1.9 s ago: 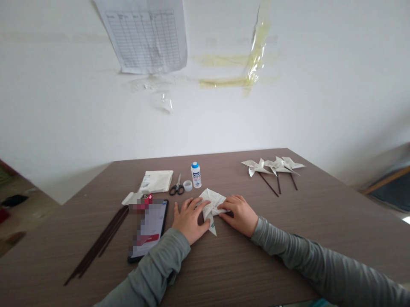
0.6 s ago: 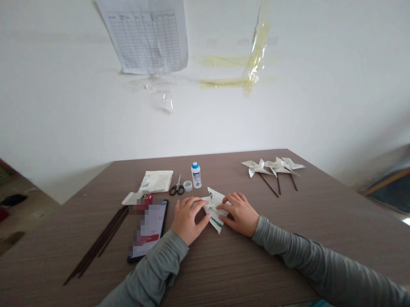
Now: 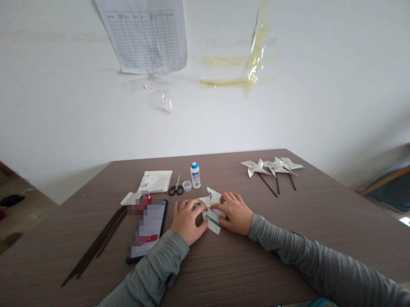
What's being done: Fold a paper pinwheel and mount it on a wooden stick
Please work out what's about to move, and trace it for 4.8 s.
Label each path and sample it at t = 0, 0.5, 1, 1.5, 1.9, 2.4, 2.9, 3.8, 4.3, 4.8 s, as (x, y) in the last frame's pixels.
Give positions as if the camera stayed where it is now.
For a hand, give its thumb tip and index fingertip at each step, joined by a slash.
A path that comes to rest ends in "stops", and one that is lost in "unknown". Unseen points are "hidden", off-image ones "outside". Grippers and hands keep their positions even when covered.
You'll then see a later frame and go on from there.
glue bottle with blue top: (195, 176) (195, 176) (195, 176) (195, 176) (195, 176) (195, 176) (195, 175) (224, 180) (229, 184) (232, 178)
right hand: (216, 217)/(208, 208) (218, 216)/(209, 201) (218, 216)/(209, 206) (222, 209)/(214, 204) (220, 199)/(215, 198) (206, 186)/(193, 180) (201, 183)/(188, 179) (228, 185)/(218, 184) (233, 183)/(220, 181) (224, 184)/(226, 182)

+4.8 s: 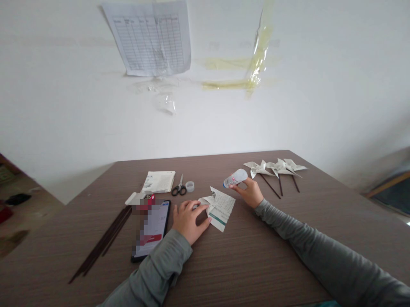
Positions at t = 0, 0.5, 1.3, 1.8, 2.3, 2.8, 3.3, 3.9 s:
glue bottle with blue top: (235, 179) (219, 188) (218, 191) (218, 191) (229, 185) (232, 189) (227, 181) (228, 180)
right hand: (227, 185)/(229, 183) (211, 196)/(216, 195) (211, 199)/(217, 199) (210, 200)/(217, 199) (221, 190)/(218, 184) (224, 191)/(221, 180) (228, 184)/(221, 177) (227, 183)/(222, 181)

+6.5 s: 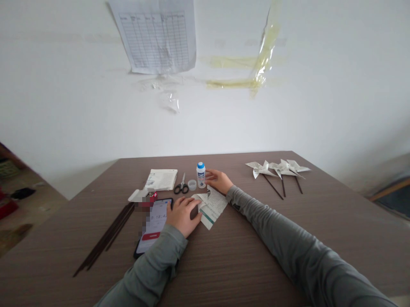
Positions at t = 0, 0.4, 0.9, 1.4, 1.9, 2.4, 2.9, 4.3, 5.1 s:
left hand: (198, 213)/(201, 202) (204, 214)/(205, 204) (206, 215)/(206, 205) (205, 216)/(205, 206) (206, 216)/(206, 206) (204, 212)/(206, 206) (204, 211)/(205, 202) (204, 207)/(209, 203) (204, 208)/(210, 203)
right hand: (201, 183)/(200, 172) (219, 195)/(211, 192) (218, 219)/(216, 216) (219, 215)/(215, 214) (220, 207)/(216, 211) (217, 204)/(214, 203) (215, 204)/(212, 208) (215, 203)/(211, 207) (217, 206)/(213, 206)

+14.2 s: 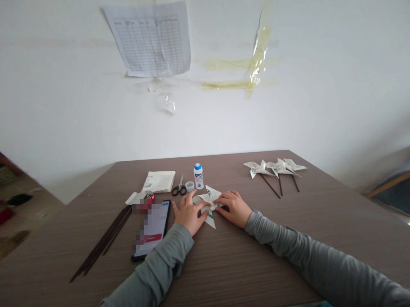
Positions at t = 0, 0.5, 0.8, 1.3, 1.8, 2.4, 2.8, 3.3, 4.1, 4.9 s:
left hand: (203, 212)/(208, 207) (202, 212)/(207, 204) (203, 212)/(207, 206) (204, 212)/(206, 201) (202, 211)/(208, 205) (203, 212)/(208, 205) (202, 212)/(208, 204) (202, 211)/(204, 204) (199, 205)/(202, 195) (203, 211)/(206, 203)
right hand: (216, 207)/(210, 206) (216, 207)/(210, 207) (216, 207)/(211, 207) (216, 208)/(211, 207) (215, 208)/(210, 206) (215, 208)/(210, 205) (216, 207)/(210, 204) (216, 207)/(211, 204) (223, 206)/(220, 207) (220, 203)/(214, 201)

